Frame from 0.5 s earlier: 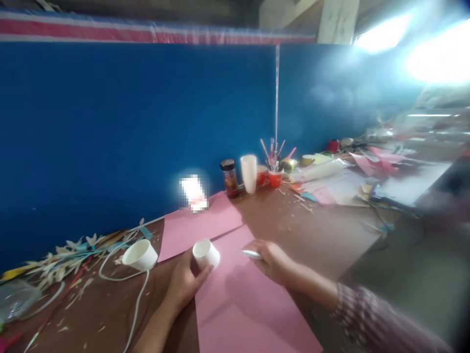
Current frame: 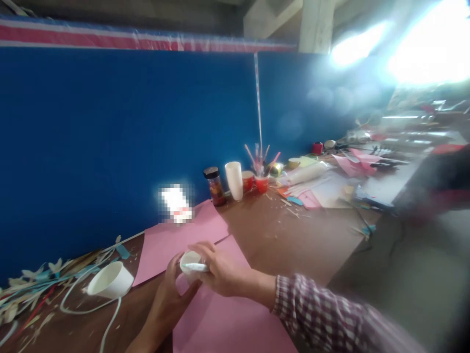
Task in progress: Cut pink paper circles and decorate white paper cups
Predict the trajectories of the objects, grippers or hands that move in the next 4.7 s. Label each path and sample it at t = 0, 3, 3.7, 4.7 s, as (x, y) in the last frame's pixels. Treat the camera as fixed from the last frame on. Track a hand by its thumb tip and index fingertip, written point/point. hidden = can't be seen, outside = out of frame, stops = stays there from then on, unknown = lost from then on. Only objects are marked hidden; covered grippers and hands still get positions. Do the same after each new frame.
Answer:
white paper cup: (192, 265) (254, 216) stops
white pen with green end: (196, 267) (193, 256) (115, 300) (178, 275)
yellow tape roll: (275, 170) (269, 190) (183, 285) (191, 282)
left hand: (198, 276)/(185, 253) (208, 257)/(212, 253) (131, 310)/(139, 298) (179, 289)/(186, 288)
right hand: (199, 275)/(189, 247) (279, 198)/(279, 195) (206, 285)/(195, 278) (202, 264)/(194, 267)

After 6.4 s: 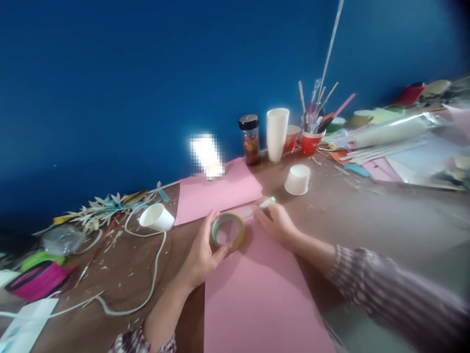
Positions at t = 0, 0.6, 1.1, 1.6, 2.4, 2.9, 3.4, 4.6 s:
white pen with green end: (261, 206) (275, 243) (285, 252) (286, 248) (285, 245) (255, 205) (249, 204) (261, 229)
left hand: (229, 241)/(215, 210) (230, 253)/(197, 212) (232, 250)/(202, 209) (208, 233)/(193, 207) (228, 244)/(205, 210) (225, 239)/(208, 212) stops
right hand: (254, 207)/(257, 215) (269, 253)/(262, 248) (279, 265)/(269, 256) (284, 257)/(276, 255) (284, 257)/(269, 246) (251, 202)/(252, 214) (241, 208)/(243, 211) (252, 230)/(252, 233)

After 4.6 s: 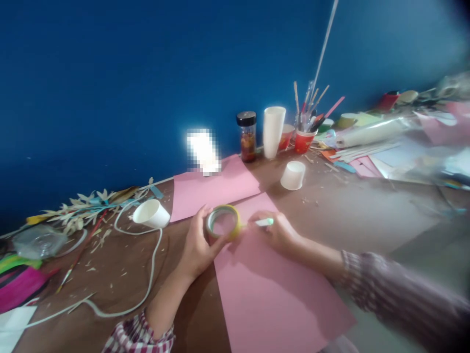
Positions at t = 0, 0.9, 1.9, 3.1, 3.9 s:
white pen with green end: (261, 223) (259, 231) (253, 199) (208, 188) (243, 221)
left hand: (229, 234)/(209, 206) (231, 236)/(209, 203) (227, 237)/(205, 209) (230, 237)/(209, 208) (217, 218)/(218, 207)
right hand: (253, 224)/(252, 227) (248, 233)/(248, 236) (242, 201)/(245, 207) (201, 191)/(208, 197) (234, 228)/(230, 214)

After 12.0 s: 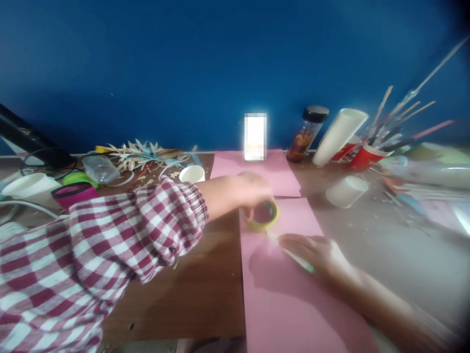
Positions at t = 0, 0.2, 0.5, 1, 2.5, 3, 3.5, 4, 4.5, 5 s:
white pen with green end: (295, 257) (306, 248) (340, 221) (335, 220) (305, 195) (313, 190) stops
yellow tape roll: (263, 213) (261, 212) (258, 211) (253, 176) (282, 174) stops
pink paper sheet: (294, 279) (294, 279) (294, 279) (294, 279) (300, 281) (279, 262) (276, 260) (254, 251) (257, 237) (244, 219)
right hand: (294, 252)/(282, 245) (297, 247)/(292, 240) (329, 219)/(323, 228) (323, 219)/(318, 210) (318, 202)/(305, 186) (307, 213)/(309, 199) (294, 211)/(294, 198) (299, 198)/(296, 188) (231, 154)/(230, 157) (182, 173)/(185, 170)

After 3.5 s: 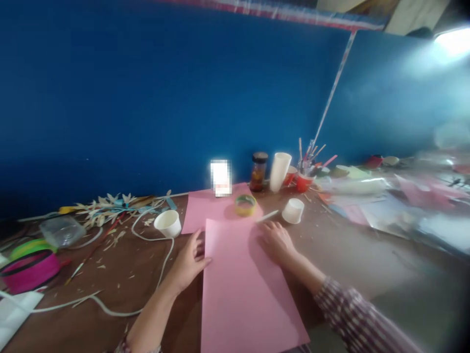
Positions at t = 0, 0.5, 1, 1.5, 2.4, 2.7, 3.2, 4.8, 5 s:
yellow tape roll: (246, 205) (246, 205) (246, 205) (246, 205) (246, 205) (244, 205) (241, 206) (316, 222) (316, 222)
pink paper sheet: (244, 282) (224, 279) (226, 266) (215, 252) (222, 267) (223, 273) (225, 279) stops
black-handled scissors: hidden hidden hidden (152, 213) (210, 209) (234, 208) (238, 203) hidden hidden
left hand: (213, 255)/(202, 229) (197, 245)/(200, 244) (200, 246)/(205, 237) (204, 248)/(202, 237) (201, 246)/(202, 234) (198, 242)/(200, 232) (201, 245)/(201, 236) (201, 245)/(195, 232) (200, 245)/(195, 232)
right hand: (259, 234)/(257, 223) (261, 222)/(259, 214) (197, 198)/(198, 200) (156, 219)/(159, 216) unknown

